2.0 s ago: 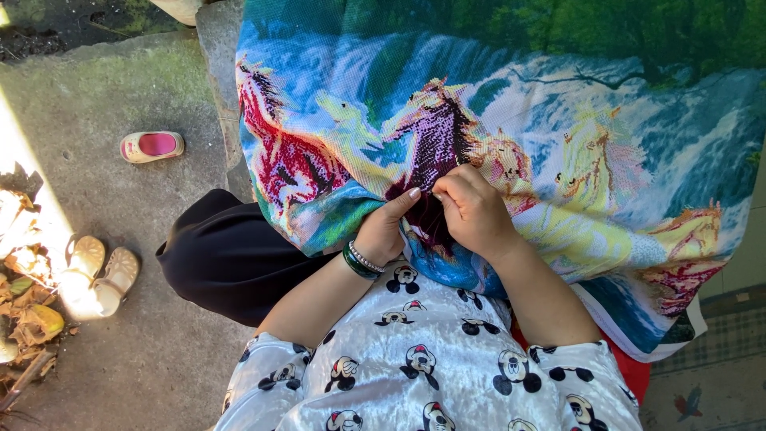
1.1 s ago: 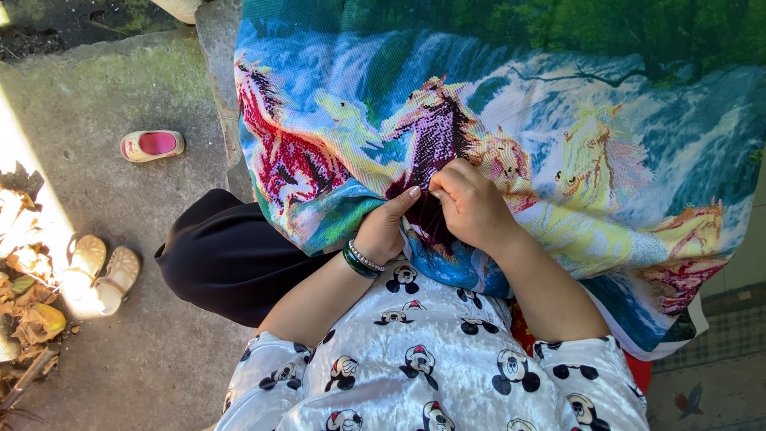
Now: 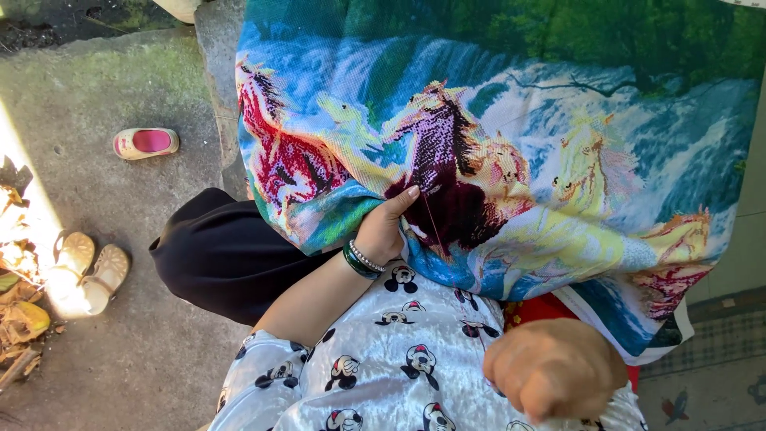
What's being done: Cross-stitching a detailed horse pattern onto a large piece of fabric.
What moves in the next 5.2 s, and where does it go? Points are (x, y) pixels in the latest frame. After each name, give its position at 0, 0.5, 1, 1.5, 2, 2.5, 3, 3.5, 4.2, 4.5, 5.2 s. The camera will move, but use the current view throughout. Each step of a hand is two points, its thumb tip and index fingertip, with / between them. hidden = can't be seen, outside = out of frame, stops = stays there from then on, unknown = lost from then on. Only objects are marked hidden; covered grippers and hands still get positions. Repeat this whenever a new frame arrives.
needle with dark red thread: (488, 359) (464, 207) (427, 194) (426, 196) (430, 193) (428, 194) (424, 191) (429, 189) (427, 188) (427, 188) hidden
left hand: (419, 188)/(417, 179) (406, 187)/(412, 187) (413, 185)/(421, 184) (411, 188)/(417, 185) (412, 188)/(420, 186) (412, 186)/(420, 184) (417, 189)/(423, 182) (419, 195)/(421, 189) (422, 196)/(423, 190) (419, 194)/(420, 186) (401, 190)/(415, 192)
right hand: (538, 415)/(535, 419) (474, 206)/(469, 206) (436, 194)/(431, 191) (434, 196)/(431, 195) (437, 196)/(434, 195) (436, 194)/(435, 196) (437, 191)/(435, 193) (434, 177)/(437, 185) (427, 180)/(433, 190) (427, 178)/(428, 182) (413, 214)/(411, 219)

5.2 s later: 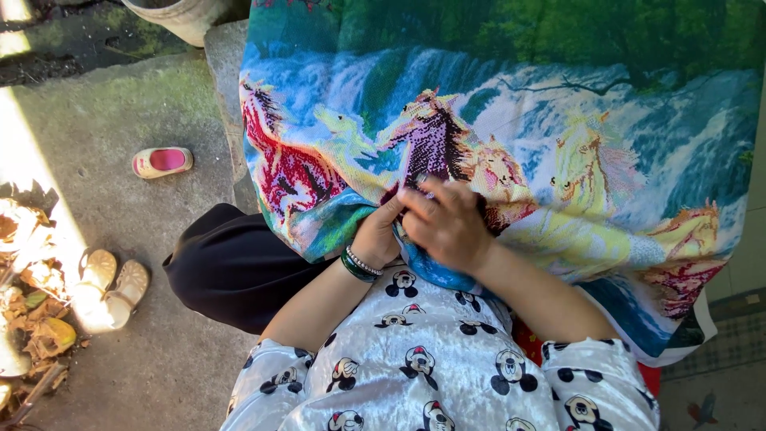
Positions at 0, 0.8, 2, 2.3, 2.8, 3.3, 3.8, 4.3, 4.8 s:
left hand: (401, 194)/(415, 195) (402, 193)/(409, 192) (417, 191)/(419, 186) stops
right hand: (410, 216)/(408, 221) (440, 247)/(429, 255) (438, 199)/(431, 196) stops

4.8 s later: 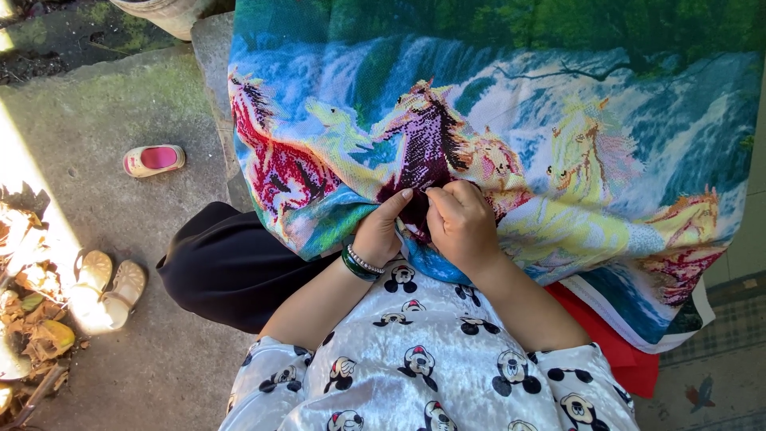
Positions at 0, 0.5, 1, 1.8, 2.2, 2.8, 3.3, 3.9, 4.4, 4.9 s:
needle with dark red thread: (425, 192) (424, 191) (424, 195) (424, 196) (424, 195) (421, 194) (428, 189) (424, 193) (441, 192) (435, 207)
right hand: (434, 193)/(428, 191) (432, 191)/(427, 190) (431, 192)/(426, 192) (434, 193)/(427, 192) (434, 192)/(426, 192) (428, 189)/(424, 191) (437, 192)/(431, 181) (435, 189)/(419, 181) (456, 185)/(446, 177) (443, 212)/(438, 190)

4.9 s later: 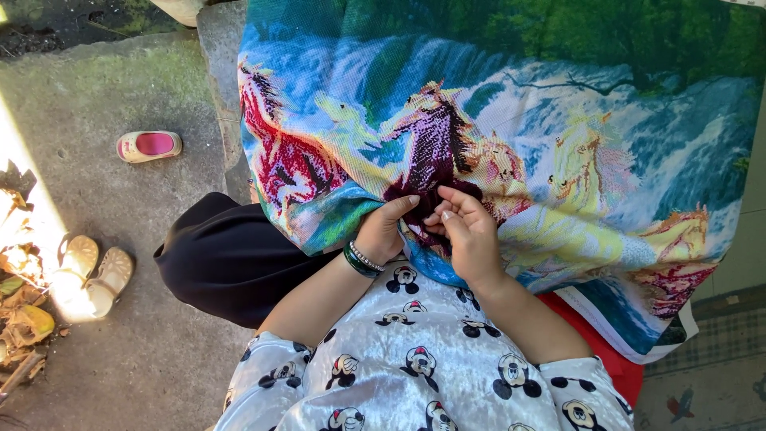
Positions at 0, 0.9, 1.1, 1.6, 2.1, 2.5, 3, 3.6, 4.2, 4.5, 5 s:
needle with dark red thread: (439, 208) (482, 117) (503, 73) (463, 176) (488, 114) (513, 52) (430, 200) (428, 195) stops
left hand: (414, 193)/(418, 186) (414, 183)/(424, 180) (414, 190)/(419, 178) (420, 198)/(423, 189) (418, 196)/(426, 191) (421, 189)/(429, 190) (416, 189)/(424, 188) (413, 186)/(422, 189) (415, 187)/(423, 185) (420, 197)/(431, 195) (424, 198)/(439, 200)
right hand: (447, 213)/(443, 191) (439, 129)/(434, 140) (531, 43)/(526, 44) (476, 168)/(472, 164) unknown

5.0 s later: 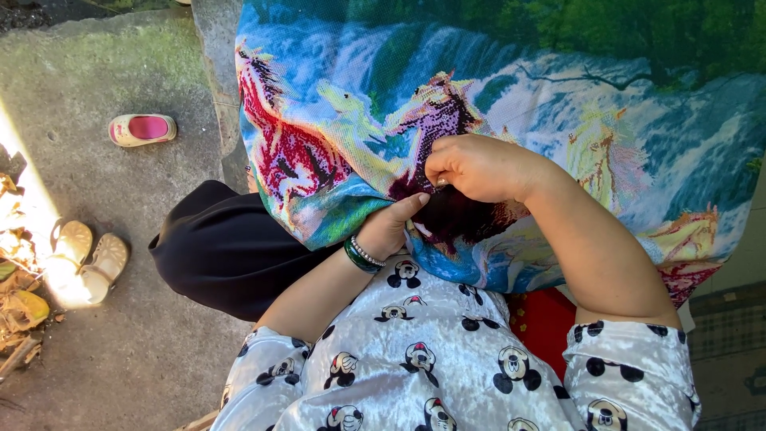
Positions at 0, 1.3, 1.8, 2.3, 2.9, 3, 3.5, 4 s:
left hand: (430, 193)/(446, 195) (422, 192)/(439, 195) (423, 188)/(432, 186) (419, 186)/(428, 180) (419, 184)/(431, 183) (421, 187)/(432, 186) stops
right hand: (436, 176)/(440, 186) (448, 181)/(430, 180) (438, 179)/(441, 180) (453, 167)/(453, 172) (447, 174)/(447, 177) (447, 173)/(447, 177) (444, 174)/(445, 177) (442, 170)/(441, 174)

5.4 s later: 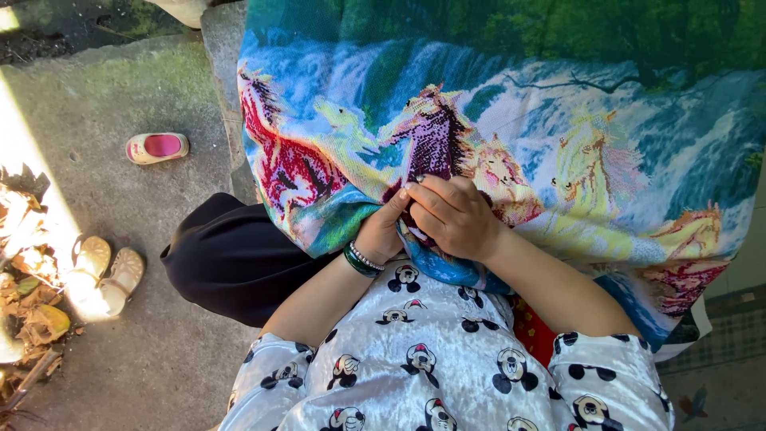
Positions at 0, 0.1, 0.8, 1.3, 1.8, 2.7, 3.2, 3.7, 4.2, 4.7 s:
needle with dark red thread: (407, 187) (414, 202) (489, 364) (431, 197) (431, 196) (430, 197) (429, 196) (463, 158) (520, 96) (442, 185)
left hand: (409, 188)/(426, 192) (406, 188)/(424, 194) (415, 186)/(423, 184) (414, 189)/(426, 191) (415, 188)/(427, 185) (417, 191)/(427, 195) (415, 194)/(427, 194) (409, 192)/(421, 193) (413, 189)/(420, 178) (415, 189)/(424, 183)
right hand: (417, 213)/(410, 210) (423, 235)/(414, 232) (551, 422)/(531, 416) (442, 201)/(436, 196) (442, 201)/(435, 197) (441, 195)/(435, 195) (437, 196)/(436, 193) (417, 189)/(414, 190) (559, 89)/(564, 87) (459, 182)/(450, 182)

